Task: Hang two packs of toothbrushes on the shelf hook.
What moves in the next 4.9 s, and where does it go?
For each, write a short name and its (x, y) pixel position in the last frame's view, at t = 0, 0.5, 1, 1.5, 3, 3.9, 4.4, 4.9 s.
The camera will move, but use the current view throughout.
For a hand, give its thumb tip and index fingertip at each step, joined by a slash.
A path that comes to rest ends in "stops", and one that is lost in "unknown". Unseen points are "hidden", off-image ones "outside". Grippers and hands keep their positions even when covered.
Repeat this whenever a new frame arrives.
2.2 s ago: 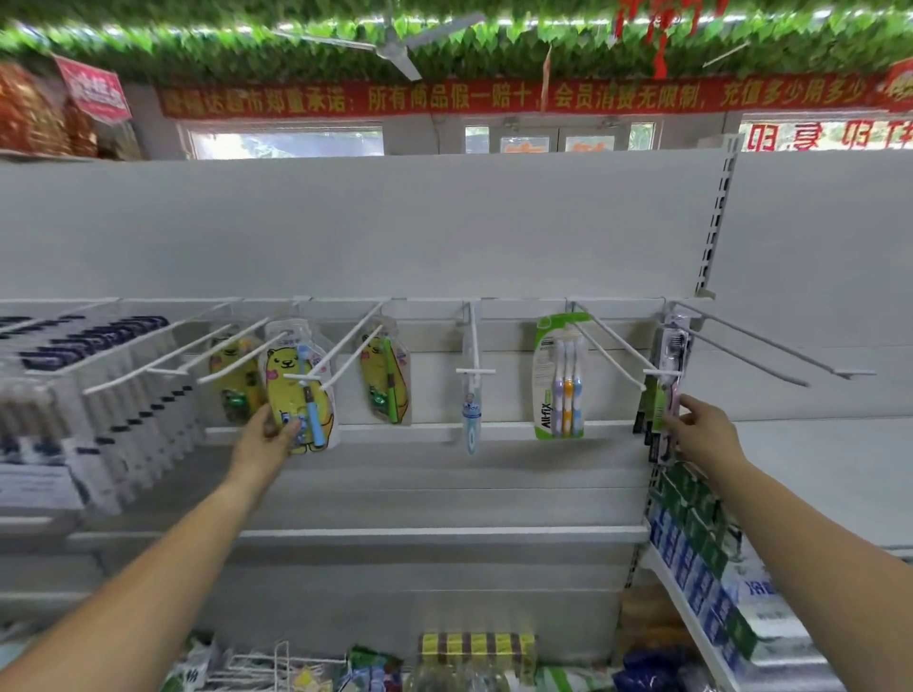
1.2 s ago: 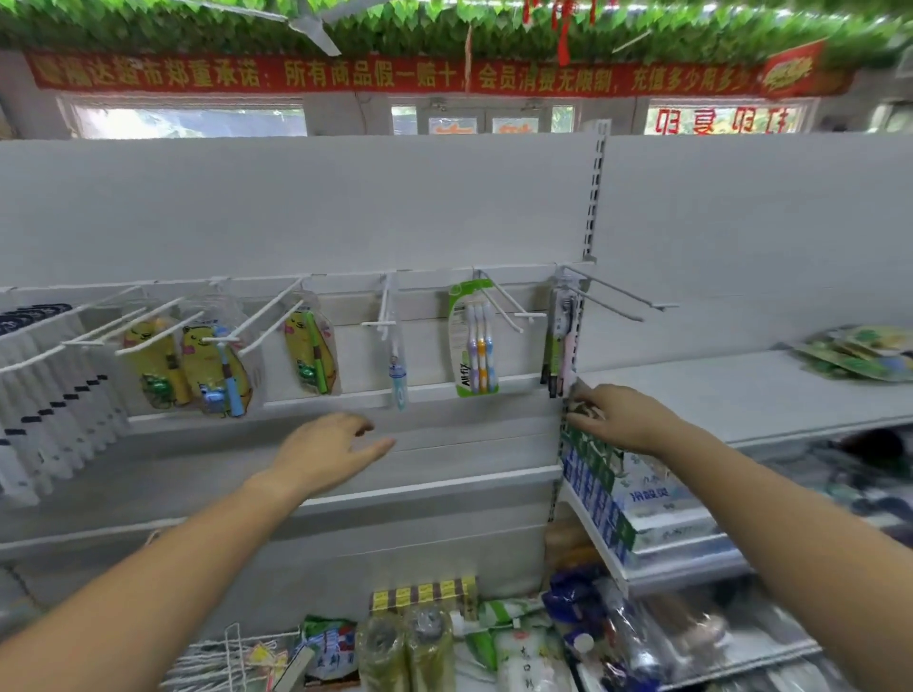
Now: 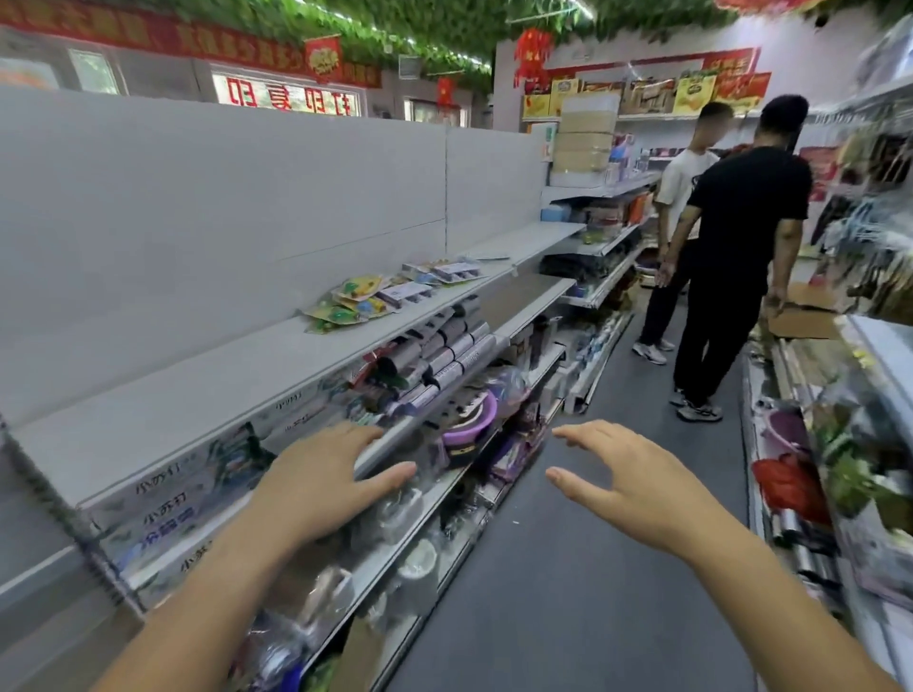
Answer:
white six-piece toothbrush pack: (455, 271) (455, 271) (455, 271) (455, 271) (453, 271) (433, 248) (441, 240) (445, 240)
yellow bear pack with blue toothbrush: (489, 257) (489, 257) (489, 257) (489, 257) (494, 253) (494, 253) (478, 261) (482, 228)
left hand: (419, 463)/(390, 427) (461, 372)/(429, 357) (469, 316)/(445, 320) (489, 287)/(461, 287) (461, 270)/(441, 272) (440, 248)/(418, 244) (454, 237)/(424, 240) (466, 244)/(428, 248)
right hand: (551, 471)/(547, 430) (557, 369)/(549, 355) (535, 310)/(526, 311) (520, 278)/(509, 273) (469, 258)/(479, 259) (469, 259)/(478, 258) (489, 264)/(483, 257) (492, 226)/(489, 218)

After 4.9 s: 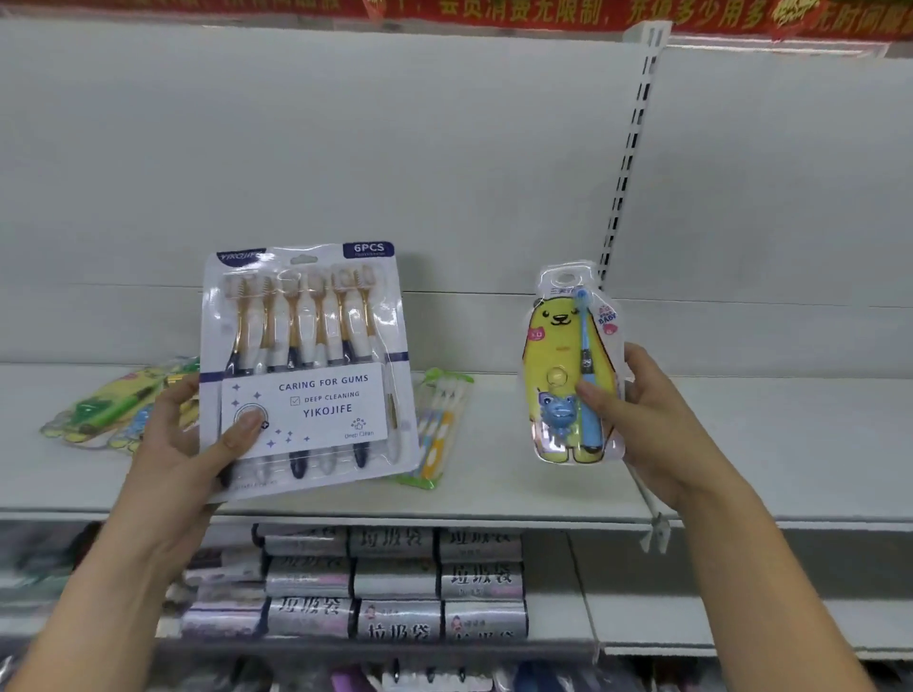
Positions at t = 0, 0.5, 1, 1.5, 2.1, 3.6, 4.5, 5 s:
white six-piece toothbrush pack: (305, 368) outside hidden hidden hidden outside outside outside
yellow bear pack with blue toothbrush: (572, 365) (104, 535) outside outside outside outside outside outside
left hand: (271, 418)/(227, 373) outside unknown
right hand: (574, 379)/(584, 349) (144, 564)/(149, 497) outside outside outside outside outside outside

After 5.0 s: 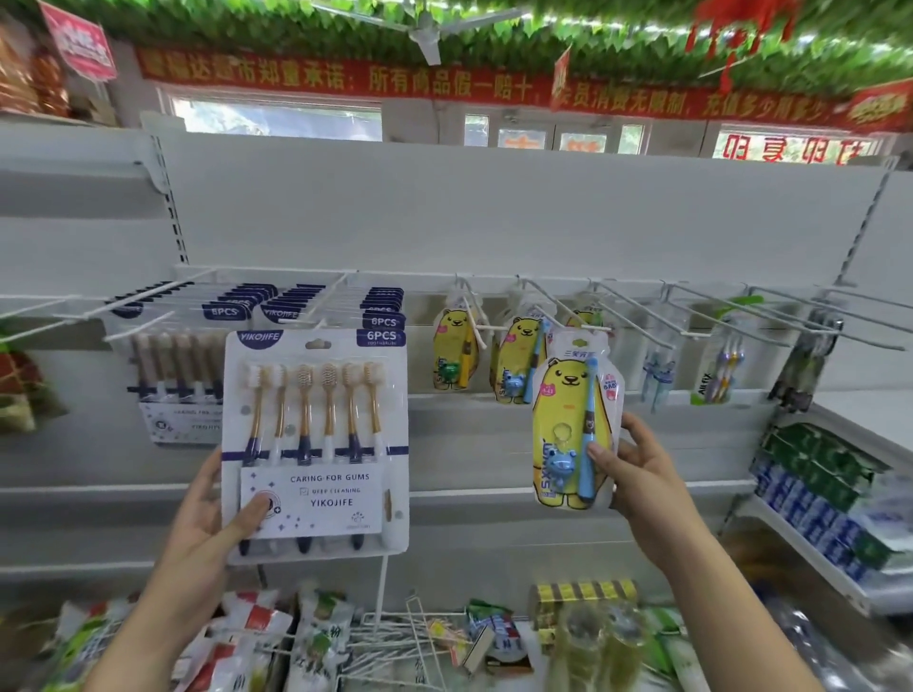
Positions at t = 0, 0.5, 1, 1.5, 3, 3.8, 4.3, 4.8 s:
white six-piece toothbrush pack: (315, 444) (340, 432) (317, 450) (316, 429) (328, 387) (379, 407) hidden hidden
yellow bear pack with blue toothbrush: (575, 418) (569, 404) (564, 404) (565, 403) (530, 354) (560, 361) hidden hidden
left hand: (274, 496)/(237, 443) (310, 490)/(264, 433) (285, 510)/(243, 451) (274, 477)/(241, 420) (305, 438)/(265, 437) (640, 518)/(603, 470) outside/(887, 567) outside
right hand: (583, 444)/(590, 417) (577, 429)/(582, 401) (590, 445)/(577, 398) (569, 416)/(580, 396) (546, 381)/(560, 368) (739, 520)/(717, 468) outside outside

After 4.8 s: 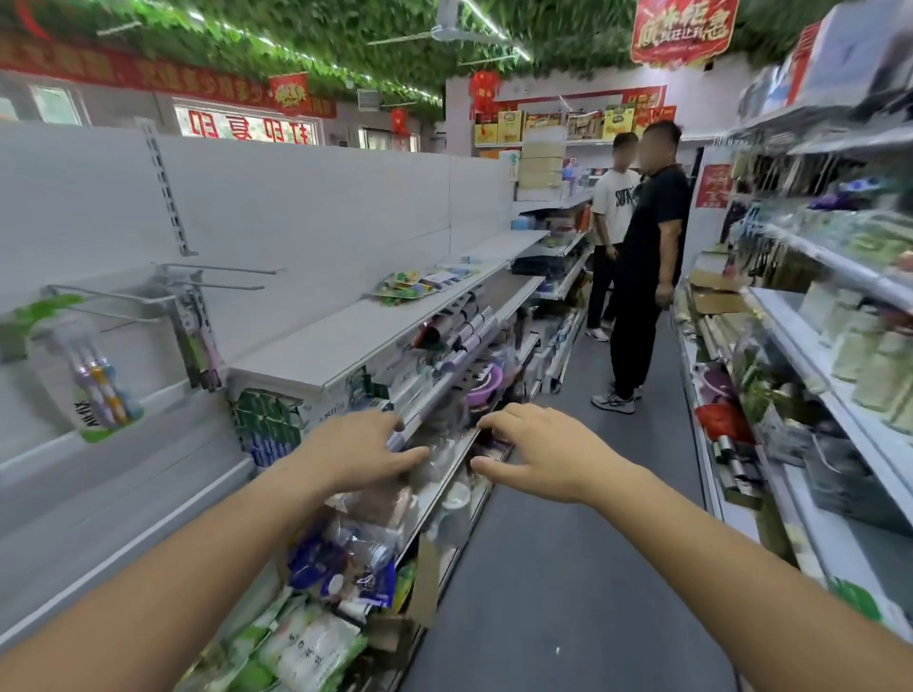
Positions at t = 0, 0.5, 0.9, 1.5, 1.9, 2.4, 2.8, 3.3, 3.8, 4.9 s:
yellow bear pack with green toothbrush: (391, 294) (391, 294) (391, 294) (391, 294) (391, 294) (396, 301) (387, 306) (371, 307) (376, 286) (428, 372)
yellow bear pack with yellow toothbrush: (404, 280) (404, 280) (404, 280) (404, 280) (404, 280) (404, 282) (392, 291) (393, 284) (398, 268) (384, 376)
left hand: (433, 449)/(399, 433) (477, 367)/(442, 365) (464, 311)/(435, 319) (448, 288)/(422, 291) (418, 277)/(395, 284) (418, 281)/(398, 289) (408, 286)/(394, 290) (390, 284)/(372, 284) (398, 270)/(382, 268) (464, 347)/(436, 367)
right hand: (471, 459)/(477, 419) (519, 366)/(520, 350) (492, 308)/(496, 300) (481, 277)/(478, 274) (454, 265)/(449, 265) (423, 261)/(446, 268) (414, 272)/(426, 275) (411, 265)/(415, 255) (424, 250)/(419, 244) (430, 328)/(414, 322)

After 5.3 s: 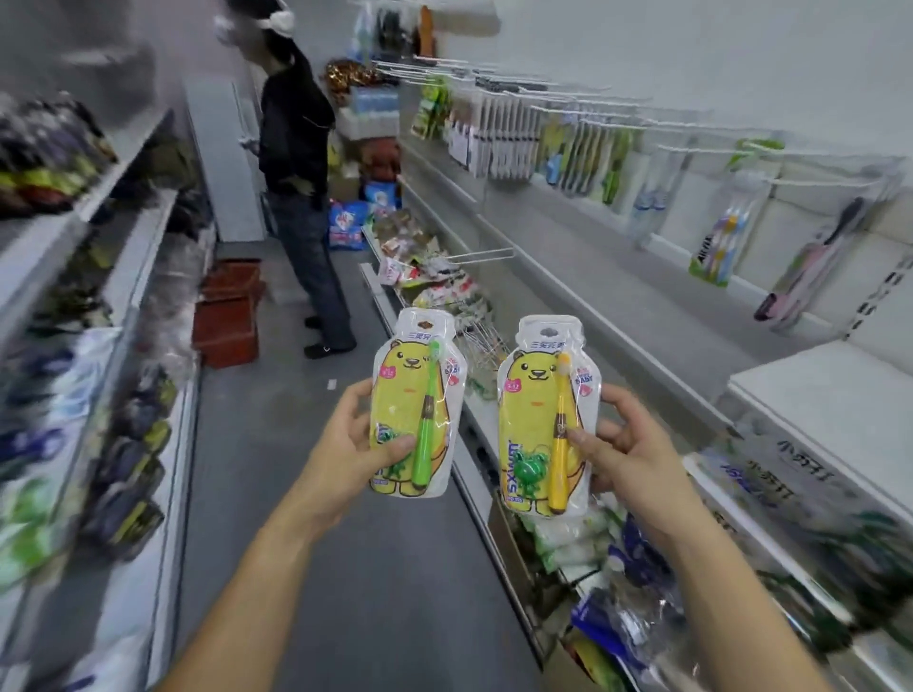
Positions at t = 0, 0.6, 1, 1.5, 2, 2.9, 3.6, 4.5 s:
yellow bear pack with green toothbrush: (415, 404) (331, 321) (361, 257) (397, 206) (448, 197) (458, 182) (446, 179) (439, 176)
yellow bear pack with yellow toothbrush: (546, 418) (448, 321) (453, 264) (464, 230) (490, 219) (482, 181) (471, 151) (494, 138)
left hand: (425, 443)/(391, 387) (326, 338)/(311, 306) (353, 267)/(347, 244) (381, 204)/(388, 197) (428, 202)/(437, 179) (436, 186)/(447, 166) (425, 180)/(438, 164) (413, 168)/(437, 165)
right hand: (571, 433)/(576, 400) (445, 314)/(457, 300) (455, 259)/(463, 242) (457, 224)/(467, 212) (479, 212)/(494, 202) (470, 175)/(485, 168) (462, 146)/(473, 136) (490, 137)/(494, 127)

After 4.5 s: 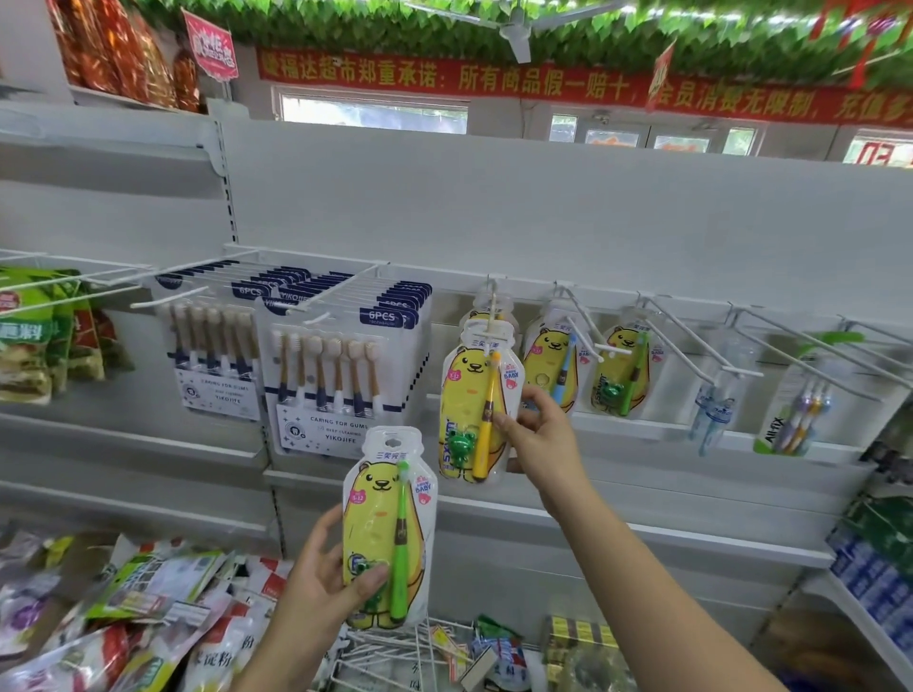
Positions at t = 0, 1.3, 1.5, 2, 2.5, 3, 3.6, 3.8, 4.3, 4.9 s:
yellow bear pack with green toothbrush: (389, 529) (447, 523) (505, 530) (645, 513) (680, 485) (693, 486) (689, 446) (689, 447) (667, 419) (636, 380)
yellow bear pack with yellow toothbrush: (478, 404) (482, 348) stops
left hand: (401, 590)/(363, 508) (458, 576)/(419, 505) (505, 592)/(478, 516) (642, 581)/(610, 517) (682, 544)/(652, 490) (709, 546)/(660, 489) (687, 502)/(664, 460) (680, 497)/(667, 460) (665, 456)/(630, 416) (637, 408)/(618, 377)
right hand: (498, 413)/(503, 395) (492, 425)/(476, 436) (531, 512)/(537, 475) (680, 510)/(687, 475) (717, 467)/(718, 446) (729, 469)/(727, 445) (724, 437)/(740, 417) (723, 439)/(732, 418) (691, 397)/(709, 378) (673, 360)/(673, 356)

